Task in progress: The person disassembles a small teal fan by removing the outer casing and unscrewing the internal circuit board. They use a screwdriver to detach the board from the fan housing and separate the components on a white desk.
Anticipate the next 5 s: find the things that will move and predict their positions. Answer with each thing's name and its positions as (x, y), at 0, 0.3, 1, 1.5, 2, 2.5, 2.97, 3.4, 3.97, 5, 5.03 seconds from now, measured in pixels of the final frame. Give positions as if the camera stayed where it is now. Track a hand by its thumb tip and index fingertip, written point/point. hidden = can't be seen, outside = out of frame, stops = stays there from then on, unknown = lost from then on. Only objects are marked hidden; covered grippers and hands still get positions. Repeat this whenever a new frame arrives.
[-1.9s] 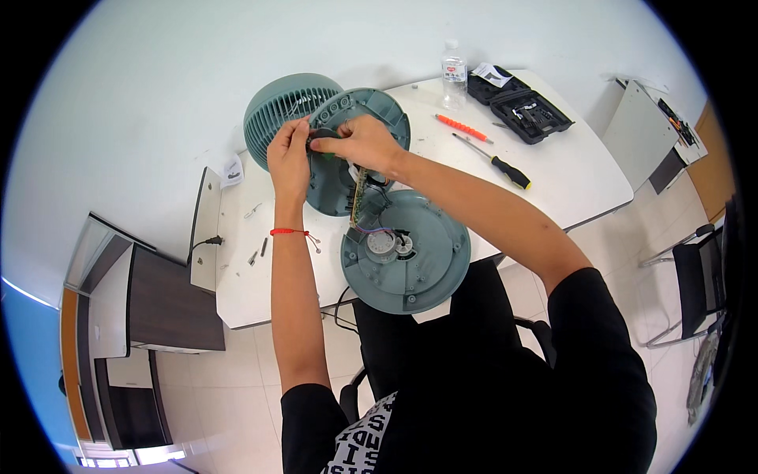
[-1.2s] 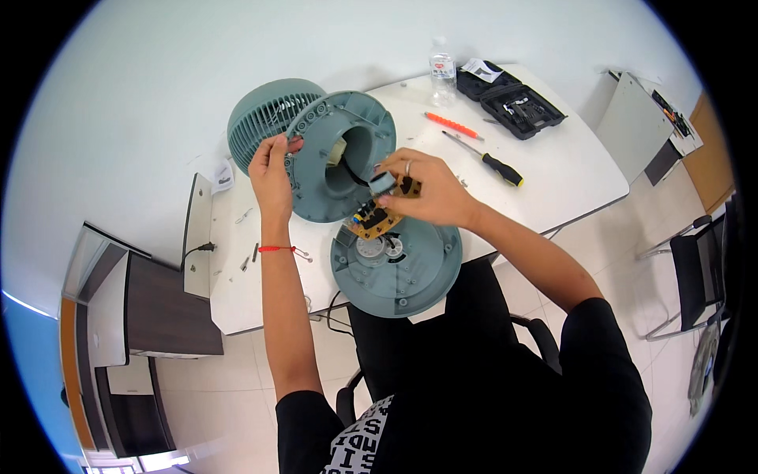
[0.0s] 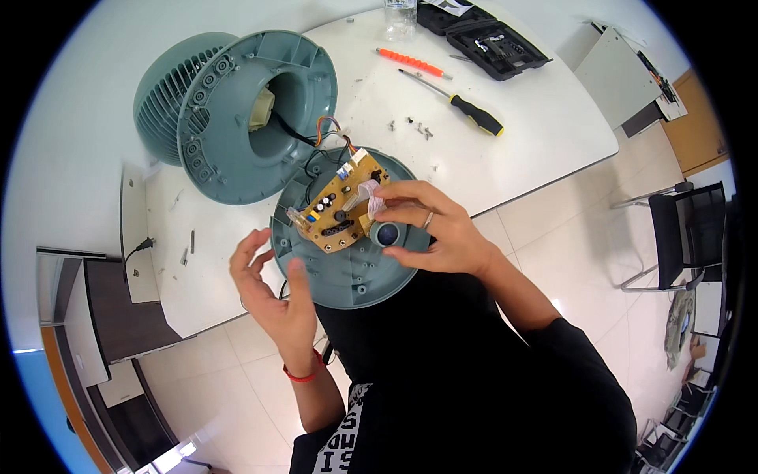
yellow circuit board: (342, 204) (354, 204) (340, 223) (338, 219) (330, 220) stops
round teal display module with ribbon cable: (386, 233) (413, 212) (377, 249) stops
black and yellow screwdriver: (456, 101) (456, 101) (456, 101) (465, 99) (487, 141) (437, 168) (442, 160) (443, 158) (440, 163) (424, 168) (424, 168)
left hand: (294, 257)/(254, 234) (331, 257)/(290, 225) (318, 268)/(293, 249) (316, 259)/(291, 246) (393, 339)/(388, 334) (424, 359)/(415, 370) (422, 340)/(410, 354) stops
right hand: (392, 248)/(377, 217) (416, 231)/(407, 197) (498, 141)/(505, 115) (495, 109)/(497, 100) (534, 123)/(513, 131) (511, 134)/(493, 147) (520, 138)/(495, 143) (524, 137)/(497, 139) (521, 138)/(494, 138) (500, 145)/(492, 130) (500, 145)/(492, 128)

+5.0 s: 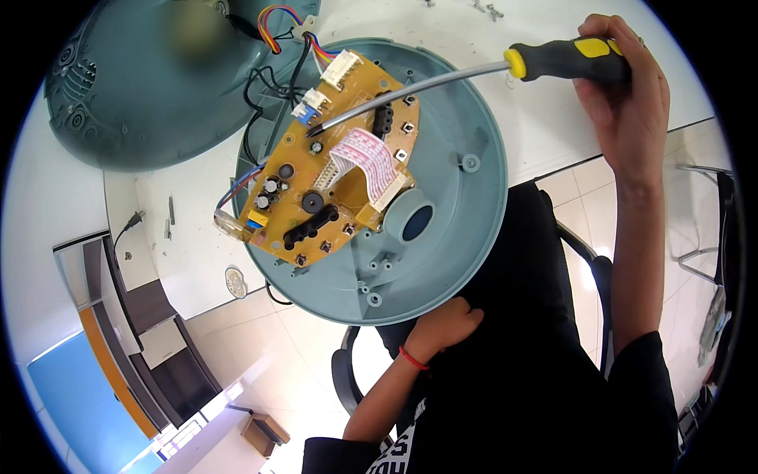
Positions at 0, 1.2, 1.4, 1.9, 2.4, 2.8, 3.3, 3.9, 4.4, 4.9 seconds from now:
round teal display module with ribbon cable: (409, 217) (409, 217) (409, 217) (409, 217) (409, 217) (409, 217) (409, 217) (409, 217) (409, 217) (431, 166)
black and yellow screwdriver: (491, 66) (504, 55) (496, 45) (511, 22) (560, 187) outside outside stops
left hand: (475, 308)/(459, 329) (475, 308)/(459, 331) (475, 308)/(459, 333) (472, 307)/(457, 328) (481, 306)/(468, 317) (477, 322)/(465, 325) (318, 317)/(275, 315) (294, 238)/(291, 230) (303, 232)/(295, 228) (268, 228)/(236, 198)
right hand: (617, 52)/(597, 21) (620, 22)/(596, 20) (624, 7)/(593, 24) (655, 46)/(608, 23) unknown

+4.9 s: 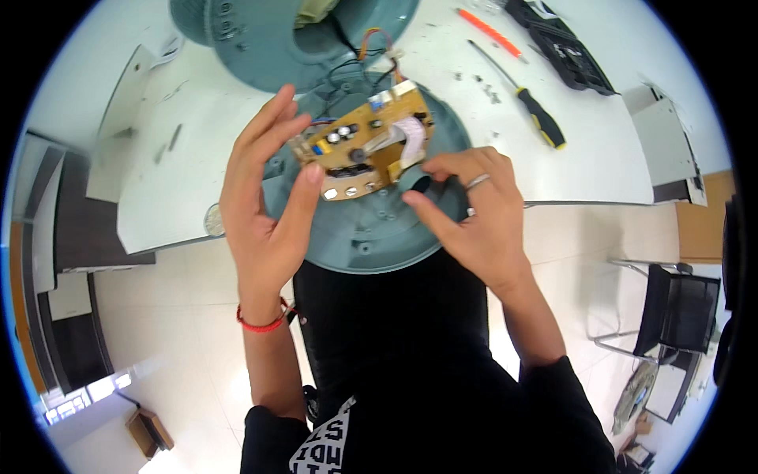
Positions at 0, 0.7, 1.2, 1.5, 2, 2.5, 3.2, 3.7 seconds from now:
round teal display module with ribbon cable: (415, 182) (436, 172) (446, 169) (441, 173) (452, 188) (444, 178) (441, 175) (438, 172)
left hand: (311, 163)/(310, 127) (299, 152)/(298, 121) (297, 185)/(286, 157) (323, 201)/(310, 172) (436, 230)/(422, 179) (433, 216)/(417, 169) (431, 217)/(419, 168) (435, 209)/(419, 162)
right hand: (412, 201)/(432, 169) (430, 190)/(446, 157) (446, 190)/(457, 152) (444, 190)/(453, 157) (450, 185)/(464, 177) (452, 199)/(454, 163) (459, 199)/(458, 155) (464, 187)/(465, 144)

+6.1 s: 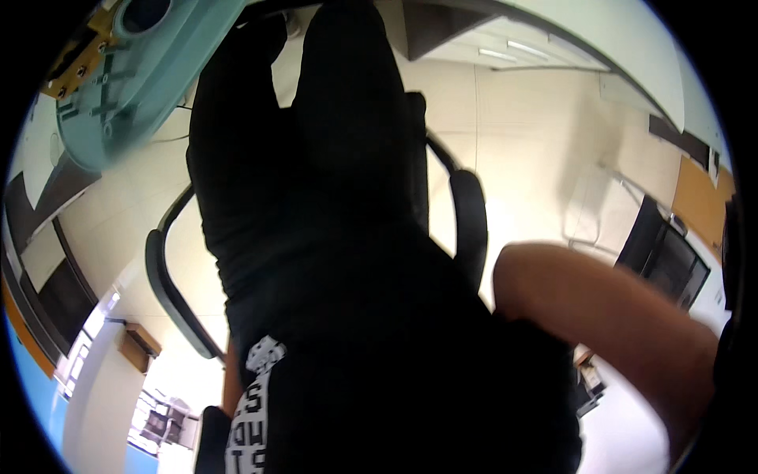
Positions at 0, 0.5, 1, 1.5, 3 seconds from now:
left hand: (255, 319)/(256, 317) (279, 206)/(275, 204) (307, 188)/(297, 187) (321, 180)/(315, 177) (323, 189)/(316, 186)

